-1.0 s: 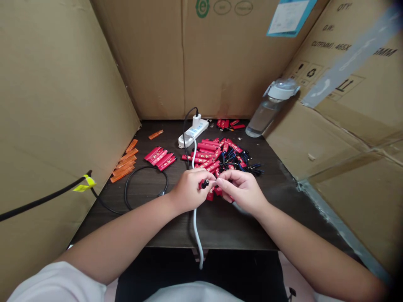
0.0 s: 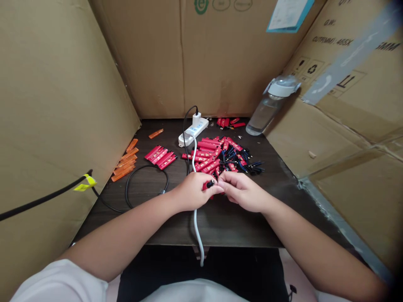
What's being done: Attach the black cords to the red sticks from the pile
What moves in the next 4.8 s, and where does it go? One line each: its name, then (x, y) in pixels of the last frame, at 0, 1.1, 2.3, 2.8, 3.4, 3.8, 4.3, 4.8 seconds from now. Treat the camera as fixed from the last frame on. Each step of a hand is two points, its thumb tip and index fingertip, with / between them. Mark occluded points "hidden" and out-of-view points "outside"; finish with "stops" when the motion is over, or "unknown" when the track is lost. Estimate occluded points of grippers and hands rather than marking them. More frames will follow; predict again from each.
left hand: (221, 188)/(216, 193) (226, 191)/(214, 194) (225, 186)/(217, 195) (223, 192)/(210, 200) (222, 182)/(213, 193) (221, 182)/(214, 194) (225, 186)/(212, 196) (226, 189)/(212, 198)
right hand: (217, 181)/(223, 189) (223, 178)/(226, 184) (223, 176)/(216, 177) (222, 185)/(222, 187) (233, 175)/(226, 165) (233, 165)/(228, 162) (230, 172)/(228, 166) (229, 182)/(222, 179)

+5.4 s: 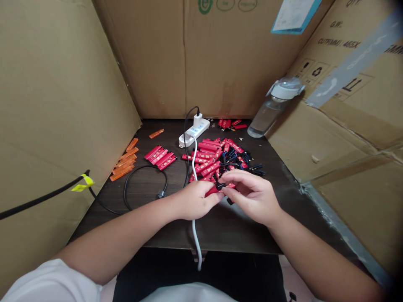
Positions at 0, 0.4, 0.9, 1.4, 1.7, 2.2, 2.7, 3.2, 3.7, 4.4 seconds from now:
red stick with black tip: (212, 190) (211, 192) (208, 188) (203, 184) (198, 185) (198, 184) (200, 187) (202, 190) (203, 194) (206, 192)
left hand: (225, 194)/(213, 202) (223, 196)/(213, 203) (218, 174)/(212, 197) (213, 169)/(208, 189) (206, 165)/(204, 185) (201, 163)/(203, 178) (204, 166)/(205, 186) (213, 175)/(206, 193) (216, 178)/(208, 197) (216, 174)/(212, 195)
right hand: (224, 189)/(220, 181) (222, 192)/(216, 187) (227, 184)/(223, 178) (222, 186)/(218, 181) (218, 191)/(212, 184) (209, 194)/(204, 186) (224, 181)/(222, 177) (222, 190)/(218, 180) (223, 186)/(221, 176) (219, 186)/(213, 182)

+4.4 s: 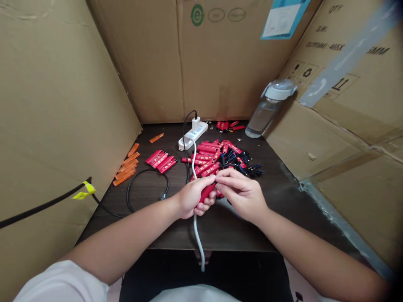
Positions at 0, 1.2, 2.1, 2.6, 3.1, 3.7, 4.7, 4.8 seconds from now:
red stick with black tip: (206, 192) (192, 177) (189, 174) hidden hidden (167, 166) stops
red stick with black tip: hidden hidden hidden hidden hidden (222, 191) (212, 184) (204, 181)
left hand: (215, 174)/(212, 196) (197, 165)/(198, 181) (191, 160)/(193, 178) (180, 159)/(174, 162) (176, 160)/(172, 158) (223, 196)/(218, 192) (213, 187)/(216, 185) (208, 184)/(210, 183)
right hand: (218, 186)/(212, 182) (230, 168)/(229, 161) (230, 167)/(229, 161) (231, 179)/(227, 178) (232, 190)/(227, 192) (229, 191)/(226, 191) (239, 169)/(235, 164) (250, 158)/(247, 156)

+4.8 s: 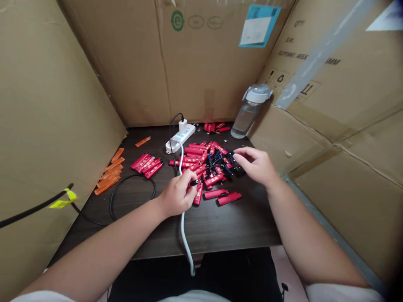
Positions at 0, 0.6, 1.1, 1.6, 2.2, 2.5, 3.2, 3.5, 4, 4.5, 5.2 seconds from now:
short black cord piece: hidden (242, 170) (243, 169) (231, 175) (209, 186) (207, 188) (208, 185) (206, 184) (207, 182) (210, 174) (211, 174)
left hand: (195, 187)/(197, 185) (193, 179)/(193, 178) (193, 178)/(193, 179) (203, 179)/(201, 180) (206, 187)/(205, 192) (207, 191)/(204, 198) (205, 184)/(203, 191) (206, 183)/(204, 189) (205, 180)/(202, 188) (204, 179)/(207, 179) (207, 184)/(207, 180)
right hand: (234, 158)/(232, 156) (250, 170)/(246, 172) (250, 171)/(250, 175) (222, 175)/(219, 179) (215, 186)/(210, 187) (215, 190)/(211, 194) (216, 183)/(211, 178) (207, 185)/(206, 184) (212, 181)/(209, 178) (214, 172)/(213, 172) (215, 173)/(219, 168)

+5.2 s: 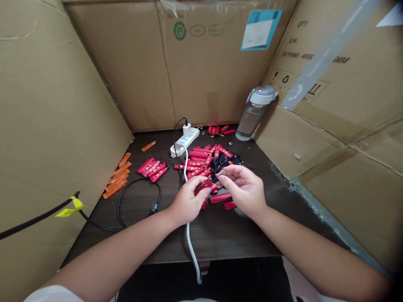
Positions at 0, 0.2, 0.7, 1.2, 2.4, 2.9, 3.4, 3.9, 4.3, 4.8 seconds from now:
red stick with black tip: (203, 187) (204, 186) (207, 187) (209, 188) (207, 187) (209, 188) (209, 189) (185, 175) (185, 175) (202, 187)
left hand: (212, 188)/(212, 184) (213, 189)/(211, 183) (215, 191)/(215, 184) (216, 192)/(218, 187) (213, 190)/(217, 186) (219, 195)/(219, 192) (217, 195)/(220, 192) (196, 175)/(193, 170) (195, 174)/(192, 170) (212, 190)/(208, 184)
right hand: (220, 177)/(224, 172) (220, 178)/(224, 174) (217, 184)/(216, 185) (219, 186)/(217, 189) (216, 185)/(217, 190) (218, 186)/(217, 185) (219, 192)/(214, 192) (242, 181)/(241, 182) (234, 187)/(236, 188) (231, 185)/(229, 173)

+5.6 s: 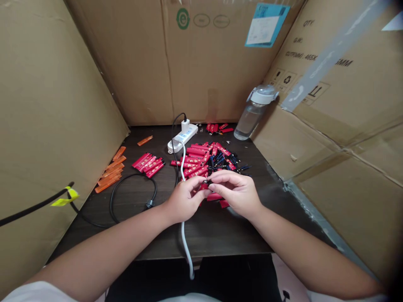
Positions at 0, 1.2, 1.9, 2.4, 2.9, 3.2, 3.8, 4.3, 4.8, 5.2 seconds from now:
red stick with black tip: (203, 186) (191, 187) (183, 180) (186, 182) (188, 183) (188, 183) (189, 183) (190, 185) (191, 186) (192, 187)
left hand: (212, 190)/(213, 184) (204, 186)/(195, 197) (196, 180)/(185, 193) (199, 180)/(188, 190) (199, 182)/(189, 190) (199, 182)/(188, 190) (200, 183)/(189, 191) (201, 184)/(187, 192) (201, 186)/(189, 193) (202, 187)/(190, 194)
right hand: (211, 186)/(212, 184) (219, 179)/(207, 179) (227, 182)/(223, 180) (210, 179)/(207, 179) (210, 175)/(209, 175) (211, 175)/(209, 175) (220, 167)/(212, 168) (216, 172)/(211, 170) (209, 176)/(209, 179) (210, 180)/(213, 178)

